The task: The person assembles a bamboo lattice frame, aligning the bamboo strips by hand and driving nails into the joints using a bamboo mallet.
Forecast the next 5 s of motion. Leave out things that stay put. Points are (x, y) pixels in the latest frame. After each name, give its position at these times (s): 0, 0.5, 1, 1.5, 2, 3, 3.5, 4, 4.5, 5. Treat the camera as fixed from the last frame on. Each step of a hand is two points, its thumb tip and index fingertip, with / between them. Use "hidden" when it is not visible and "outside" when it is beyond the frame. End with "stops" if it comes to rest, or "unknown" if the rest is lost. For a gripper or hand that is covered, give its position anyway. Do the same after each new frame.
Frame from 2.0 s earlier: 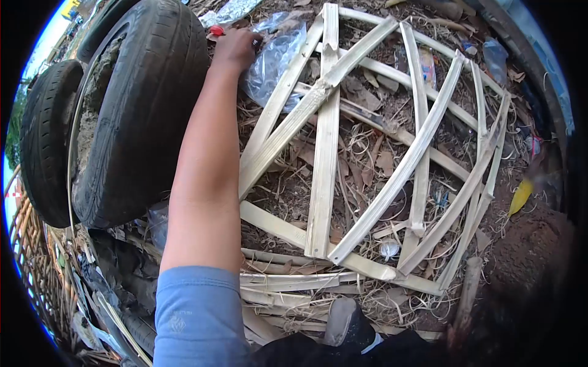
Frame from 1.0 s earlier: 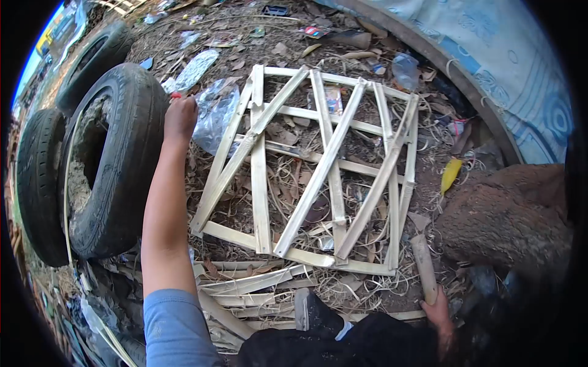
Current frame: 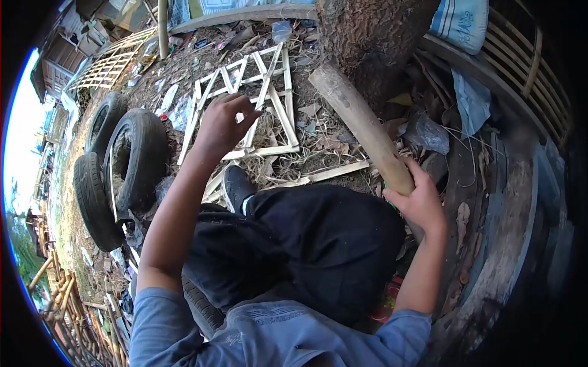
thick bamboo stick mallet: (372, 138) (364, 122) (314, 114) (309, 140) (310, 133) (314, 123) (317, 127) (317, 130) (305, 117) (311, 120)
small metal nail: hidden (291, 57) (270, 65) (253, 73) (240, 80) (270, 85) (277, 91) (286, 97) (303, 108) (323, 122)
left hand: (259, 115)/(247, 114) (285, 62)/(285, 62) (249, 94)/(248, 94) (226, 85)/(226, 79) (233, 81)/(238, 77) (268, 86)/(270, 87) (277, 94)/(273, 90) (284, 99)/(275, 90) (318, 128)/(318, 102) (318, 125)/(317, 109)
right hand: (389, 189)/(399, 159) (393, 177)/(398, 151) (328, 161)/(341, 140) (309, 167)/(323, 157) (308, 143)/(315, 139) (316, 138)/(317, 139) (317, 140)/(318, 141) (316, 140)/(318, 139) (326, 135)/(331, 124) (325, 127)/(328, 129)

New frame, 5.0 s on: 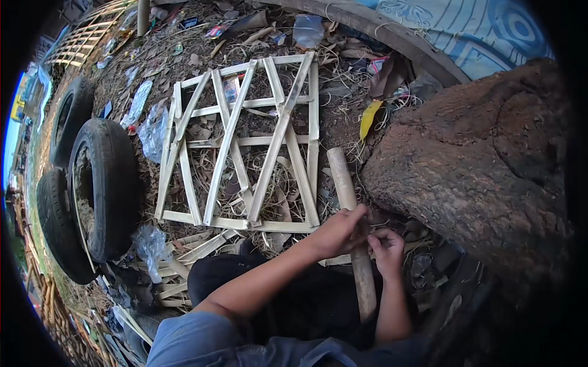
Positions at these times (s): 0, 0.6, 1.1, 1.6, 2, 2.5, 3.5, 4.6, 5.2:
thick bamboo stick mallet: (356, 229) (355, 227) (349, 226) (341, 219) (343, 219) (302, 155) (302, 155) (327, 191) (351, 220)
small metal nail: (369, 235) (340, 185) hidden hidden hidden hidden hidden (315, 161) (318, 133)
left hand: (363, 239)/(367, 218) (338, 190)/(334, 186) (345, 196)/(342, 191) (349, 200)/(348, 194) (342, 196)/(340, 193) (336, 174)/(331, 167) (345, 188)/(341, 181) (312, 163)/(310, 160) (319, 133)/(315, 132)
right hand: (368, 237)/(371, 241) (351, 244)/(362, 226) (356, 250)/(354, 229) (355, 247)/(343, 234) (360, 251)/(347, 234) (332, 199)/(338, 179) (323, 145)/(331, 134) (337, 220)/(349, 196) (345, 255)/(365, 221)

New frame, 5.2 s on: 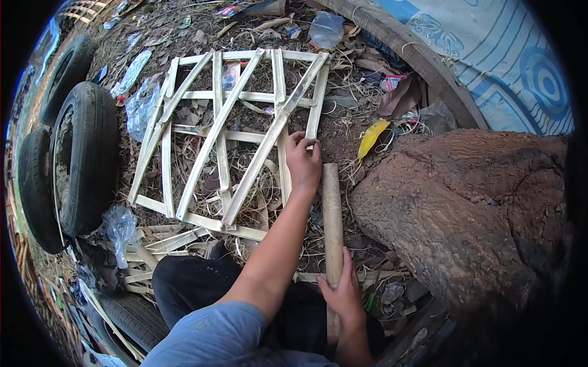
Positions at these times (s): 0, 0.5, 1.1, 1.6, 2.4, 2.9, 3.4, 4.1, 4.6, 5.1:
thick bamboo stick mallet: (334, 250) (333, 253) (335, 259) (331, 244) (318, 210) (312, 210) (311, 205) (318, 207) (313, 204) (313, 207)
left hand: (316, 143)/(312, 141) (312, 143)/(309, 142) (310, 140)/(309, 135) (304, 145)/(305, 140) stops
right hand: (320, 278)/(347, 248) (321, 302)/(345, 279) (324, 299)/(343, 280) (322, 300)/(339, 277) (326, 279)/(346, 260) (323, 278)/(342, 259) (323, 277)/(341, 257) (323, 278)/(345, 259) (322, 276)/(340, 257) (324, 280)/(346, 256)

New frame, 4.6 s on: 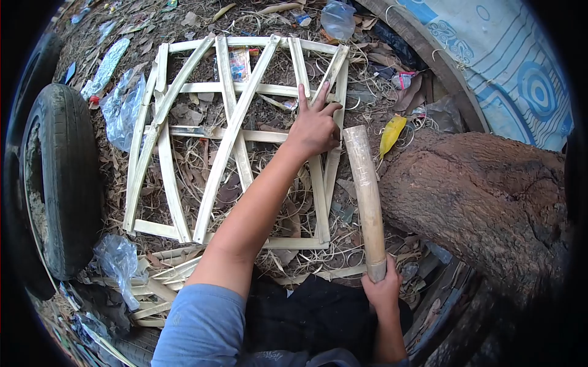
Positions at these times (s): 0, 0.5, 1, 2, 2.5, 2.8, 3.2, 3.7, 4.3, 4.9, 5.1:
thick bamboo stick mallet: (370, 209) (366, 211) (371, 208) (377, 205) (374, 207) (377, 207) (374, 208) (374, 208) (373, 209) (394, 199) (388, 203)
right hand: (368, 272)/(382, 252) (369, 276)/(385, 249) (371, 276)/(386, 247) (369, 275)/(389, 247) (369, 275)/(387, 248) (369, 275)/(390, 247) (372, 275)/(392, 246) (372, 276)/(392, 248) (375, 275)/(394, 246) (372, 275)/(398, 248) (370, 275)/(393, 246)

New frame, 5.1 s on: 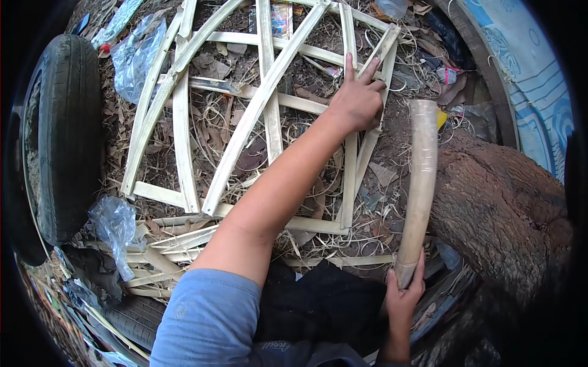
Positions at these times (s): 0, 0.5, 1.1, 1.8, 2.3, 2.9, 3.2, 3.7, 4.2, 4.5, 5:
thick bamboo stick mallet: (421, 200) (426, 197) (423, 193) (422, 199) (405, 200) (431, 194) (400, 200) (409, 198) (425, 190) (418, 194) (398, 198)
left hand: (371, 123)/(373, 117) (373, 121)/(382, 93) (377, 119)/(396, 63) unknown

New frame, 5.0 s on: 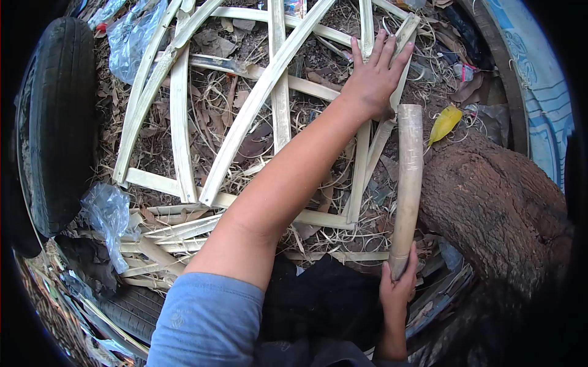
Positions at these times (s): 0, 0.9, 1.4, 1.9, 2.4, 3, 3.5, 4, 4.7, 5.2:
thick bamboo stick mallet: (409, 195) (410, 192) (422, 190) (447, 187) (404, 192) (440, 189) (410, 189) (416, 189) (464, 188) (427, 185)

